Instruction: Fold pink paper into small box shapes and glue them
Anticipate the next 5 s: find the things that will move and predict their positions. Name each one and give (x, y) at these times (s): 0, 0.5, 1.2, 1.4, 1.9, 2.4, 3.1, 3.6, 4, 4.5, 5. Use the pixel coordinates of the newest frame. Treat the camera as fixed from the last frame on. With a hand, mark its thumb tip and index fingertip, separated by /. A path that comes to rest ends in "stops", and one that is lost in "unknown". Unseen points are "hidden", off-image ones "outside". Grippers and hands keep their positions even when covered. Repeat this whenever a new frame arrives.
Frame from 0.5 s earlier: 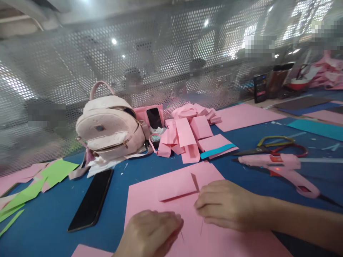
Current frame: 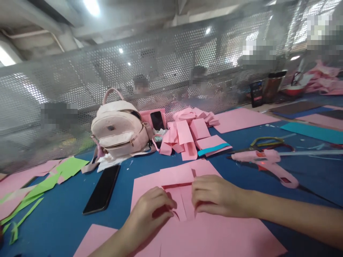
folded pink paper box: (180, 191) (175, 185) (172, 211) (169, 216) (171, 193) (168, 190) (166, 195) (167, 194) (167, 195) (168, 195) (169, 198)
left hand: (173, 212)/(177, 211) (158, 188)/(162, 190) (165, 172)/(163, 160) (176, 173)/(174, 165) (167, 173)/(169, 166) (165, 168)/(166, 165) (164, 174)/(165, 170) (165, 174)/(165, 174) (162, 175)/(163, 175) (168, 178)/(167, 180) (171, 183)/(173, 184)
right hand: (195, 208)/(195, 207) (191, 190)/(192, 187) (188, 185)/(184, 189) (175, 177)/(170, 171) (177, 169)/(181, 169) (175, 181)/(179, 174) (176, 185)/(181, 180) (175, 183)/(181, 179) (176, 183)/(182, 179) (176, 183)/(182, 179) (176, 183)/(178, 180)

